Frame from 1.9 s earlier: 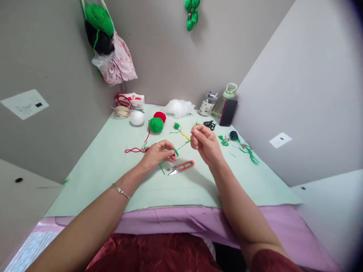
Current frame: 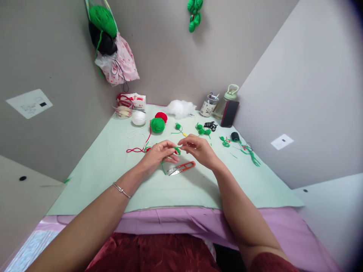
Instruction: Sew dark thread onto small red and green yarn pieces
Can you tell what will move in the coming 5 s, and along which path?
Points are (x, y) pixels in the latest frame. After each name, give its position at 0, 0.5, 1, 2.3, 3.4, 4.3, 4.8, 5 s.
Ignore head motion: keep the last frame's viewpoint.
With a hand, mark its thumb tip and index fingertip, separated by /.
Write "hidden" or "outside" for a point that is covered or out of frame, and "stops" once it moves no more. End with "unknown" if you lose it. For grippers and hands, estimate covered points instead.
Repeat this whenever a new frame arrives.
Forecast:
sewing needle: (178, 147) (174, 148) (193, 134) (178, 148) (173, 147) (182, 136) (176, 145) (176, 145)
right hand: (181, 147)/(178, 146) (178, 147)/(175, 149) (196, 132)/(195, 137) (179, 146)/(179, 148) (177, 148)/(174, 151) (184, 139)/(183, 141) (181, 145)/(179, 147) (181, 145)/(179, 148)

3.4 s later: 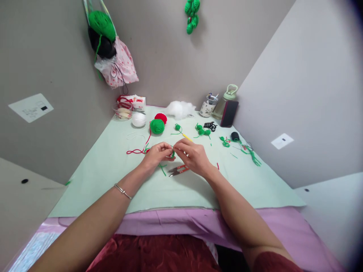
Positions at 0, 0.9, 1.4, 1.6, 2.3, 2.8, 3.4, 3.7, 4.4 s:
sewing needle: (172, 148) (181, 137) (176, 146) (176, 146) (175, 147) (175, 146) (173, 147) (173, 146) (176, 144)
right hand: (177, 149)/(174, 152) (183, 140)/(182, 142) (181, 146)/(179, 148) (181, 146)/(178, 149) (180, 147)/(177, 149) (177, 147)/(176, 145) (176, 148)/(173, 150) (175, 149)/(172, 150) (179, 140)/(178, 143)

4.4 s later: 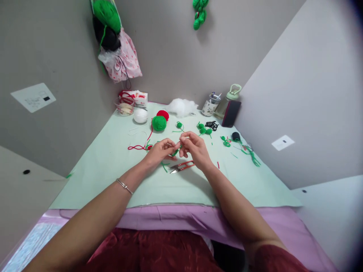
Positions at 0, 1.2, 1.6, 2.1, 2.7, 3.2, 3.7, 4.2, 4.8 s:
small red and green crocheted piece: (174, 153) (172, 141) (170, 140) (170, 139) (170, 140) (172, 140) (173, 146) (176, 150) (176, 151)
sewing needle: (179, 141) (186, 133) (181, 137) (177, 143) (177, 143) (176, 141) (176, 142) (179, 144) (177, 145)
left hand: (180, 148)/(176, 149) (176, 143)/(177, 140) (175, 141)/(173, 139) (174, 141)/(173, 139) (175, 143)/(174, 141) (175, 143)/(175, 141) (178, 147)/(172, 143) (182, 153)/(175, 150) (181, 152)/(174, 150)
right hand: (183, 137)/(181, 140) (189, 135)/(188, 137) (184, 140)/(180, 138) (182, 144)/(177, 145) (179, 144)/(178, 145) stops

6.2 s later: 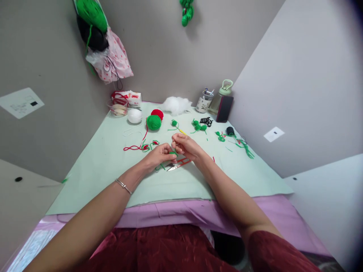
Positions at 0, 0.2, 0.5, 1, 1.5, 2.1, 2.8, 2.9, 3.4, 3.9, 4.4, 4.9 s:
small red and green crocheted piece: (172, 154) (172, 154) (171, 153) (169, 147) (168, 148) (168, 147) (169, 146) (169, 146) (169, 147) (169, 149) (167, 142) (168, 143)
sewing needle: (172, 139) (176, 134) (178, 130) hidden hidden hidden hidden hidden hidden hidden hidden hidden
left hand: (179, 156)/(171, 153) (179, 156)/(171, 153) (177, 149)/(174, 149) (174, 146)/(170, 149) (172, 144)/(170, 147) (171, 144)/(169, 147) (171, 144)/(170, 147) (172, 144)/(169, 147) (174, 146)/(170, 148) (174, 146)/(171, 149) (169, 142)/(166, 140) (172, 144)/(168, 143)
right hand: (173, 136)/(176, 140) (175, 135)/(178, 138) (180, 130)/(180, 134) (182, 127)/(178, 131) (172, 143)/(169, 145) (181, 135)/(178, 135) (175, 143)/(172, 143) (175, 145)/(172, 146) (173, 143)/(171, 143) (180, 141)/(173, 138) (170, 143)/(169, 141) (171, 146)/(171, 145)

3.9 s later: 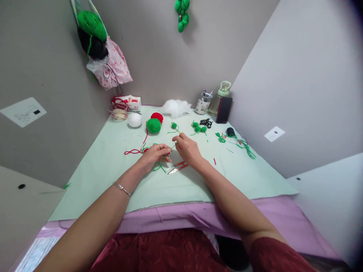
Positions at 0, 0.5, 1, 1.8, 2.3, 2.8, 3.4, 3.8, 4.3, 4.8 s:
small red and green crocheted piece: (169, 152) (167, 145) (168, 147) (167, 147) (163, 143) (163, 142) (165, 144) (165, 143) (165, 143) (161, 143)
red thread snips: (179, 166) (179, 166) (179, 166) (179, 166) (175, 162) (175, 142) (171, 145) (171, 146) (172, 145) (179, 169)
left hand: (174, 149)/(171, 152) (169, 145)/(166, 144) (172, 147)/(168, 146) (171, 146)/(167, 145) (166, 143)/(164, 140) (166, 143)/(165, 139) (167, 144)/(167, 140) (167, 144)/(167, 139) (168, 145)/(168, 140) (162, 140)/(163, 137)
right hand: (180, 144)/(173, 141) (170, 146)/(169, 145) (171, 149)/(171, 148) (172, 148)/(172, 152) (181, 168)/(179, 165) (175, 143)/(179, 151) (172, 145)/(173, 153) (172, 145)/(174, 153) (173, 144)/(173, 151) (173, 151)/(166, 151)

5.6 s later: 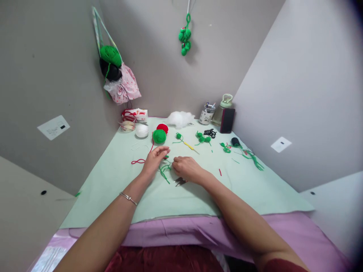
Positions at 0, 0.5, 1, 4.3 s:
left hand: (168, 151)/(169, 148) (173, 156)/(174, 157) (161, 147)/(162, 154) unknown
right hand: (178, 167)/(177, 169) (179, 159)/(177, 161) (182, 155)/(178, 156) (182, 162)/(181, 165)

